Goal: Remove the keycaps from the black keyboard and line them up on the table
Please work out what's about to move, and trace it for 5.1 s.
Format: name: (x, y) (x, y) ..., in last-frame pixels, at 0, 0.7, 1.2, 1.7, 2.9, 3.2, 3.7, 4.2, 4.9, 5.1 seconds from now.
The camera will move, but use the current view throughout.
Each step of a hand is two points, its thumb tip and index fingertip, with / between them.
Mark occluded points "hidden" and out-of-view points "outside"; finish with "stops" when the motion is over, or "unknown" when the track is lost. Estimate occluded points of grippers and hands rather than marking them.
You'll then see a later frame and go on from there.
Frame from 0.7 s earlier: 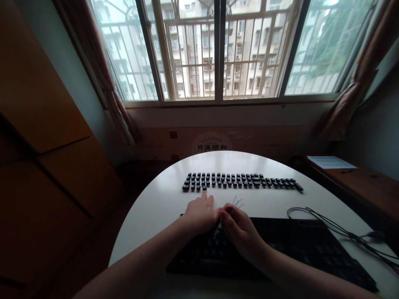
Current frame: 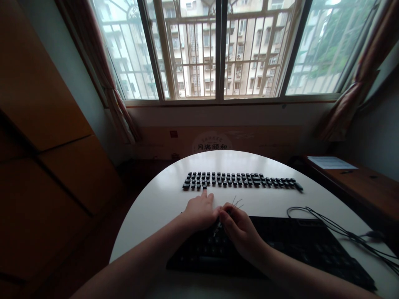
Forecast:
wire keycap puller: (226, 216) (226, 215) (224, 219) (220, 221) (233, 204) (236, 201) (232, 204) (231, 207) (230, 211) (229, 212)
black keycap: hidden hidden hidden hidden (219, 216) (222, 214) (216, 215) (214, 212) (212, 189) (216, 195)
left hand: (221, 207)/(212, 197) (221, 208)/(212, 195) (221, 202)/(213, 207) (224, 212)/(217, 217) (224, 199)/(218, 205) (221, 217)/(221, 210) (218, 217)/(219, 209) (217, 214)/(214, 207) (212, 190)/(210, 187) (213, 197)/(214, 196)
right hand: (220, 213)/(221, 223) (221, 214)/(221, 222) (219, 216)/(219, 224) (213, 222)/(214, 229) (234, 194)/(232, 204) (233, 194)/(231, 203) (231, 196)/(227, 205) unknown

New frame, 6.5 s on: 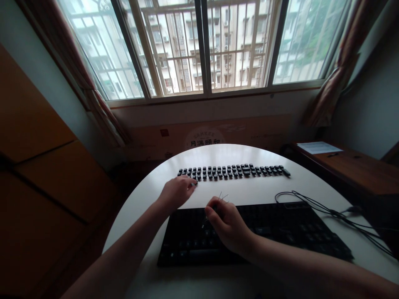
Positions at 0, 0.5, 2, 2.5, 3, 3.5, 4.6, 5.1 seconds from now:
black keycap: (195, 184) (191, 184) (199, 194) (199, 195) (200, 194) (200, 192) (203, 190) (200, 178)
left hand: (193, 187)/(195, 184) (189, 186)/(191, 182) (198, 184)/(192, 194) (197, 195)/(201, 194) (196, 197)/(198, 190) (198, 194)/(200, 193) (201, 191)/(205, 191) (199, 181)/(204, 180)

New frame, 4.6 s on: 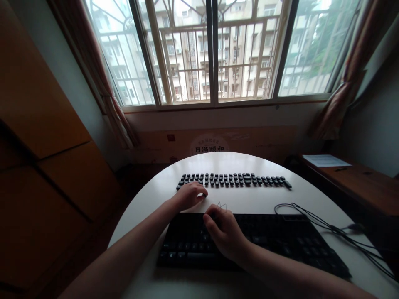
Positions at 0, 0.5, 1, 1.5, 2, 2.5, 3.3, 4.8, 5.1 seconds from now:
wire keycap puller: (214, 218) (214, 217) (214, 217) (214, 217) (214, 217) (213, 217) (213, 221) (224, 218) (228, 210)
black keycap: (204, 195) (203, 184) (203, 187) stops
black keycap: hidden hidden hidden hidden hidden hidden hidden (210, 231) (211, 222)
left hand: (203, 196)/(206, 197) (201, 186)/(206, 186) (201, 188)/(207, 186) (201, 189)/(208, 187) (201, 189)/(208, 187) (202, 166)/(204, 166) (218, 212)/(217, 213) (220, 210)/(219, 212) (218, 202)/(217, 207)
right hand: (205, 217)/(207, 225) (204, 218)/(207, 226) (204, 219)/(207, 227) (204, 218)/(207, 227) (204, 218)/(207, 226) (204, 217)/(207, 226) (202, 224)/(205, 230) (219, 221)/(219, 227) (225, 208)/(224, 215)

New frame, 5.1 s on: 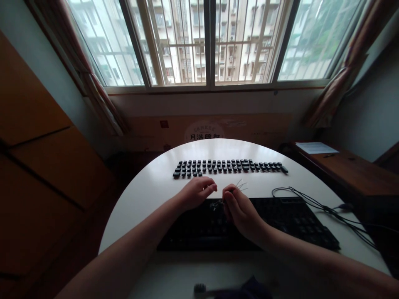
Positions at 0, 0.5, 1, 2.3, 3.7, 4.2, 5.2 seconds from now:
wire keycap puller: (228, 195) (234, 195) (237, 189) (237, 194) (235, 202) (226, 205) (225, 212)
black keycap: (213, 208) (222, 200) (214, 192) (206, 173) stops
left hand: (217, 188)/(216, 192) (226, 204)/(223, 205) (214, 192)/(216, 191) (204, 175)/(210, 172) (231, 184)/(229, 187) (232, 192)/(229, 195) (231, 191)/(228, 193)
right hand: (225, 193)/(224, 201) (228, 199)/(228, 201) (230, 192)/(231, 194) (230, 197)/(232, 200) (229, 206)/(230, 213) (221, 205)/(222, 212) (217, 220)/(220, 221)

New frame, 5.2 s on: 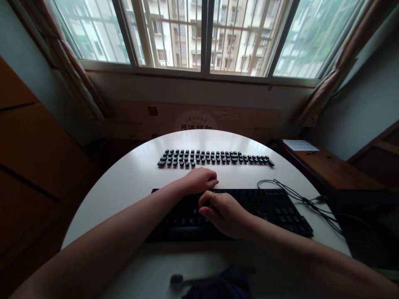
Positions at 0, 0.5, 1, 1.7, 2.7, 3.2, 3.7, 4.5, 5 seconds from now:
wire keycap puller: (208, 203) (218, 187) (235, 166) (228, 180) (237, 168) (232, 171) stops
black keycap: hidden (205, 200) (224, 182) (216, 178) (200, 158) (201, 164) (199, 163) stops
left hand: (217, 183)/(214, 185) (217, 181)/(213, 186) (222, 175)/(222, 177) (211, 181)/(210, 182) (199, 159)/(203, 160) (199, 167)/(202, 166) (197, 165)/(200, 163) (196, 164)/(198, 165) (199, 161)/(198, 162)
right hand: (199, 211)/(202, 212) (217, 185)/(215, 192) (236, 155)/(234, 169) (217, 183)/(216, 182) (228, 169)/(229, 170) (223, 174)/(225, 176) stops

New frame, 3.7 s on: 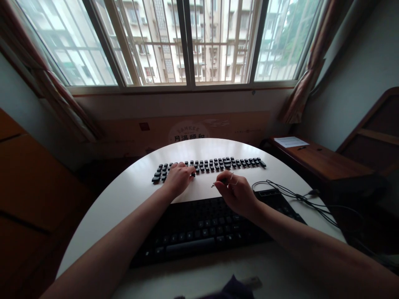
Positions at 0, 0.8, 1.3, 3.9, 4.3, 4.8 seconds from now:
wire keycap puller: (223, 181) (224, 182) (224, 182) hidden (215, 201) (226, 176)
black keycap: hidden hidden hidden hidden (204, 220) (219, 192)
left hand: (192, 176)/(195, 174) (191, 175)/(193, 176) (193, 172)/(193, 173) (148, 181)/(158, 208) (182, 156)/(181, 171) (219, 180)/(217, 186)
right hand: (215, 185)/(218, 186) (215, 186)/(218, 188) (216, 185)/(219, 188) (197, 231)/(203, 229) (209, 201)/(211, 210) (220, 176)/(222, 184)

